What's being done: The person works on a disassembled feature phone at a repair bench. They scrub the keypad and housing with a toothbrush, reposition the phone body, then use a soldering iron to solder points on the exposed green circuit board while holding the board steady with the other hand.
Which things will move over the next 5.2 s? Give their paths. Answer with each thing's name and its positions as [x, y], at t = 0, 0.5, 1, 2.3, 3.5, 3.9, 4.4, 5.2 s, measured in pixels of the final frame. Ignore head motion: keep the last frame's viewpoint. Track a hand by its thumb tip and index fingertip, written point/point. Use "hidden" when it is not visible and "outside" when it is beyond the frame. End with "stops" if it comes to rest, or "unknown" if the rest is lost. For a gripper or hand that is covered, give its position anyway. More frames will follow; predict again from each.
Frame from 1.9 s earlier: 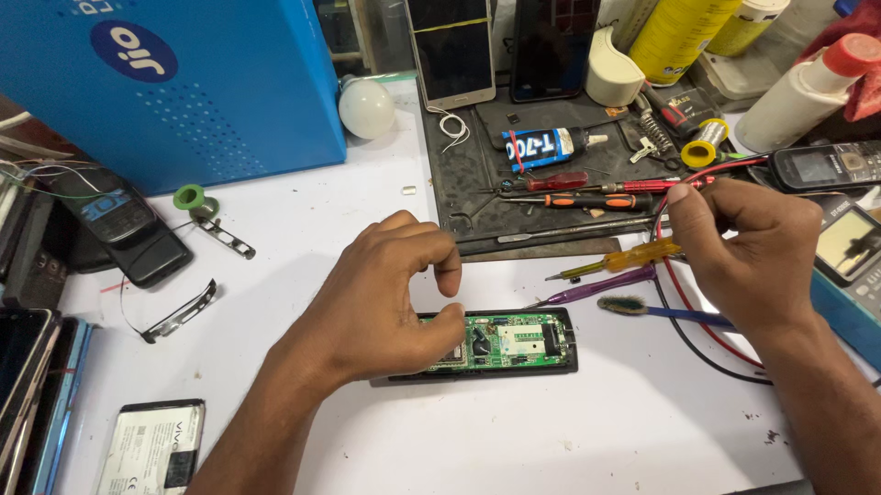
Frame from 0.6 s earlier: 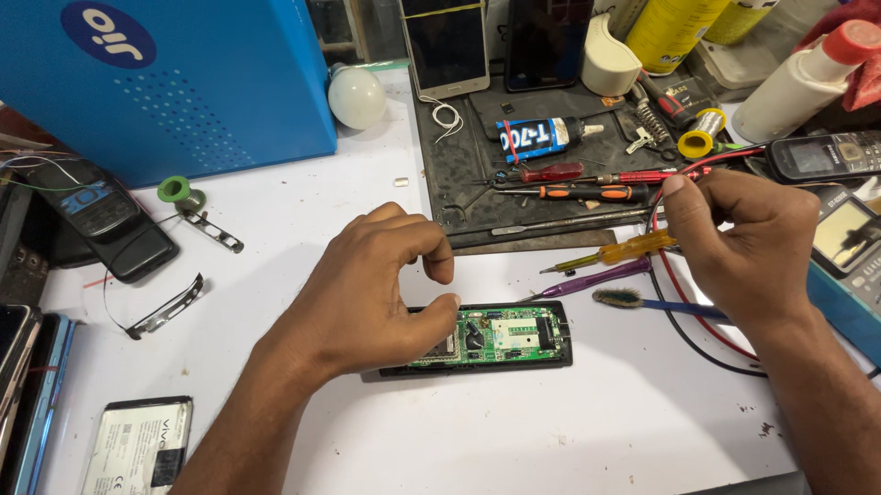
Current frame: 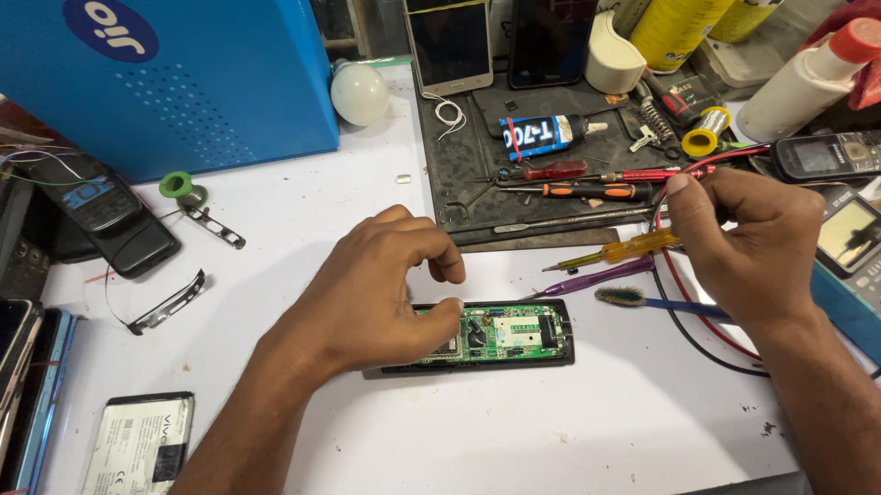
green phone circuit board with display: [478, 334] [478, 334] [475, 336] [483, 329] [451, 341] [450, 338] [459, 329] [466, 318]
left hand: [444, 313]/[443, 289] [460, 332]/[455, 298] [456, 342]/[444, 315] [465, 332]/[447, 308] [430, 374]/[444, 313] [427, 372]/[438, 314] [437, 376]/[445, 313] [454, 354]/[468, 290]
right hand: [679, 178]/[693, 226] [681, 180]/[689, 222] [568, 308]/[573, 267] [535, 372]/[524, 303] [484, 349]/[473, 335] [477, 338]/[476, 320] [484, 320]/[486, 304] [532, 239]/[541, 235]

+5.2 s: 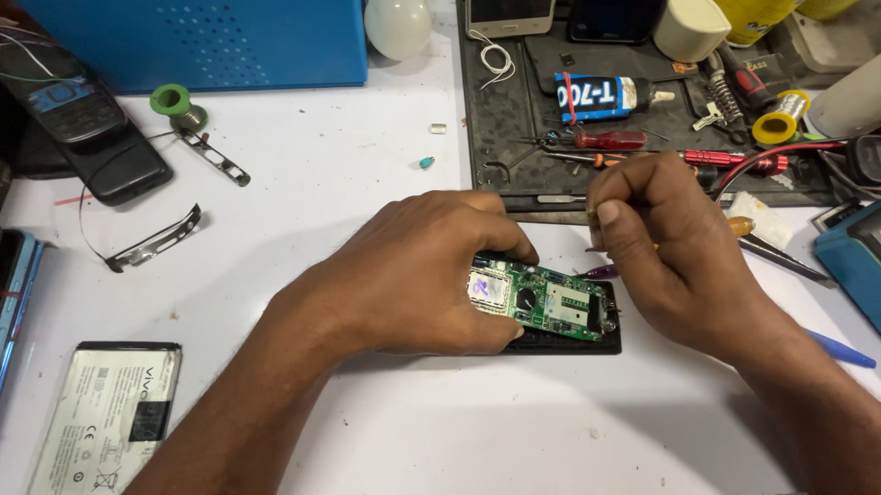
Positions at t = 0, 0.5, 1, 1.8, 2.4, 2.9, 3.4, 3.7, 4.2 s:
green phone circuit board with display: [523, 296] [494, 195] [446, 61] outside outside outside [565, 293] [588, 345] [563, 388]
black phone front housing with keypad: [526, 336] [526, 336] [526, 336] [533, 238] [425, 106] [371, 132] stops
left hand: [503, 336]/[519, 263] [471, 242]/[481, 191] [389, 126]/[422, 103] [217, 38]/[288, 11] [204, 38]/[289, 4] [281, 71]/[338, 49] [545, 347]/[546, 268] [573, 404]/[585, 312] [500, 459]/[497, 332]
right hand: [605, 212]/[615, 209] [629, 183]/[621, 171] [589, 219]/[571, 192] [575, 248]/[516, 230] [417, 79]/[405, 51] [399, 46]/[392, 36] [712, 281]/[669, 227] [641, 402]/[648, 303] [619, 431]/[634, 349]

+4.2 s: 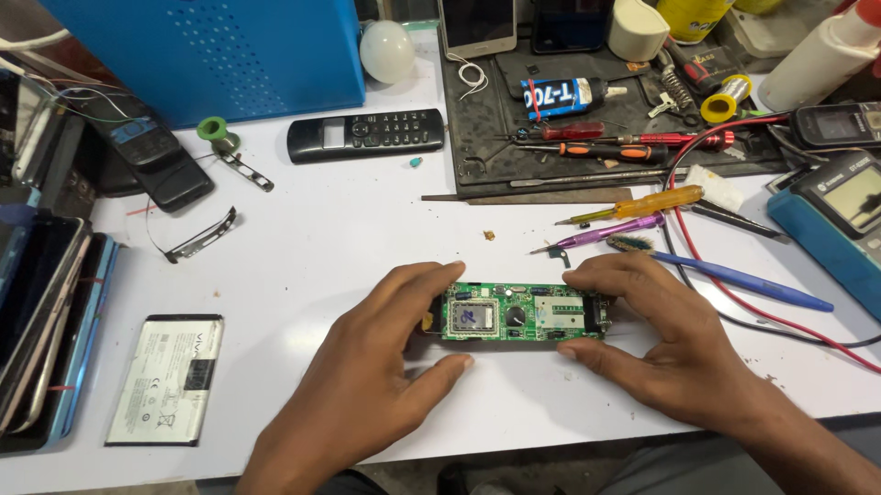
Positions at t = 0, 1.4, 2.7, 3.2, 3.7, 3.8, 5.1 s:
green phone circuit board with display: [516, 313] [534, 299] [516, 328] [519, 331] [533, 330] [535, 330] [546, 340]
left hand: [464, 365]/[459, 270] [503, 333]/[460, 275] [470, 310]/[477, 326] [469, 316]/[476, 329] [463, 310]/[478, 329] [461, 310]/[478, 327] [477, 315]/[497, 333]
right hand: [571, 353]/[574, 281] [613, 295]/[597, 304] [537, 378]/[532, 280] [554, 377]/[546, 297] [570, 370]/[561, 295] [571, 369]/[561, 296] [558, 380]/[554, 311]

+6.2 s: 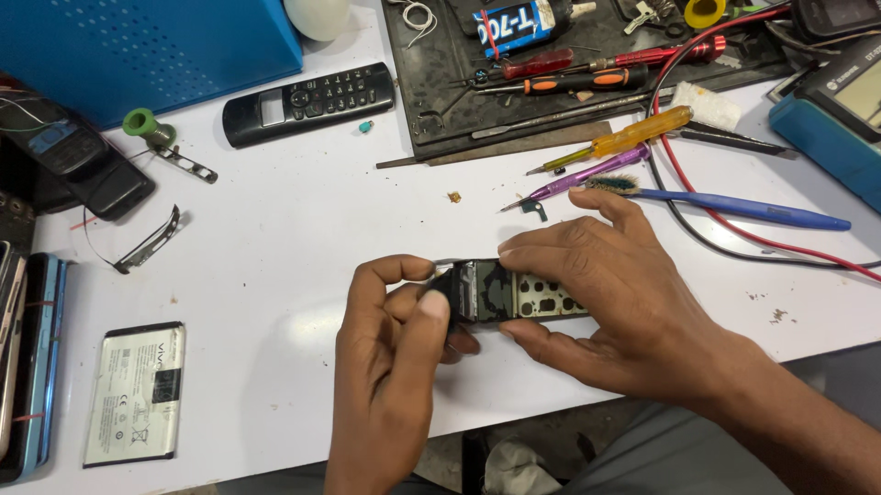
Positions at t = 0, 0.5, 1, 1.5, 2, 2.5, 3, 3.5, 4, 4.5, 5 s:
green phone circuit board with display: [509, 292] [517, 299] [513, 291] [510, 310] [469, 300] [435, 330] [428, 333] [427, 312] [434, 326] [426, 325] [424, 328]
blue toothbrush: [716, 202] [716, 202] [716, 202] [716, 202] [716, 202] [691, 202] [617, 290] [552, 295] [532, 327] [519, 371] [519, 374]
left hand: [433, 292]/[438, 273] [487, 318]/[465, 282] [482, 313]/[457, 279] [502, 337]/[462, 255] [451, 314]/[447, 281] [409, 321]/[419, 292] [404, 310]/[419, 273] [402, 311]/[415, 273] [426, 334]/[403, 306] [419, 334]/[401, 294] [417, 355]/[396, 306]
right hand: [511, 334]/[513, 261] [518, 347]/[517, 258] [519, 332]/[515, 255] [524, 307]/[518, 290] [493, 277]/[477, 276] [686, 206]/[688, 173] [566, 301]/[553, 263] [497, 303]/[464, 247] [504, 320]/[497, 306] [505, 372]/[472, 341] [501, 370]/[480, 340]

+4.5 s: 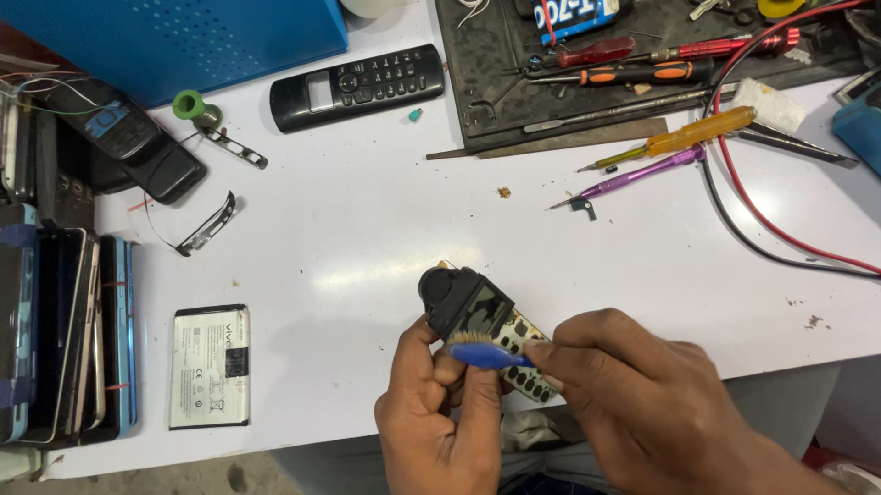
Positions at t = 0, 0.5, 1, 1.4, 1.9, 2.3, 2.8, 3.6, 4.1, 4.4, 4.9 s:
green phone circuit board with display: [493, 334] [486, 332] [490, 338] [494, 348] [505, 353] [531, 394] [549, 403] [505, 330] [504, 350] [503, 355] [513, 396]
blue toothbrush: [564, 366] [566, 368] [608, 312] [612, 326] [590, 357] [621, 340] [648, 328] [633, 318] [630, 344] [633, 364] [618, 377]
left hand: [488, 343]/[468, 302] [482, 359]/[458, 308] [471, 364]/[454, 316] [480, 370]/[452, 322] [488, 373]/[457, 313] [503, 409]/[493, 331] [519, 414]/[521, 339] [471, 331]/[465, 263] [504, 378]/[491, 289] [497, 384]/[489, 295] [492, 402]/[516, 331]
right hand: [564, 378]/[536, 351] [561, 377]/[546, 352] [592, 320]/[591, 308] [589, 329]/[595, 327] [575, 354]/[567, 336] [599, 343]/[563, 323] [612, 338]/[589, 322] [614, 330]/[597, 301] [619, 357]/[606, 340] [629, 374]/[615, 364] [619, 385]/[606, 365]

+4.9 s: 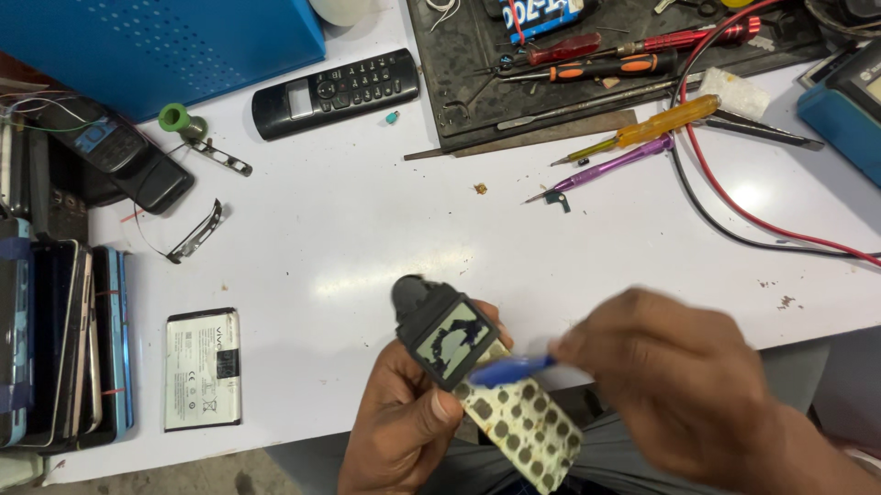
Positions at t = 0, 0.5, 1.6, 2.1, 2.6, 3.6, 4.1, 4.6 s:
green phone circuit board with display: [483, 381] [481, 361] [436, 343] [452, 339] [471, 337] [468, 306] [493, 292] [464, 281]
blue toothbrush: [578, 357] [583, 384] [604, 403] [602, 369] [574, 380] [630, 345] [632, 355] [625, 333]
left hand: [458, 385]/[489, 320] [436, 344]/[489, 298] [386, 334]/[437, 286] [402, 329]/[458, 286] [429, 327]/[475, 283] [480, 301]/[451, 252] [473, 322]/[443, 275] [497, 319]/[473, 256]
right hand: [582, 366]/[567, 346] [591, 381]/[562, 372] [603, 412]/[580, 404] [610, 389]/[581, 375] [587, 395]/[550, 378] [567, 373]/[544, 358] [601, 313]/[552, 352] [550, 353]/[538, 331]

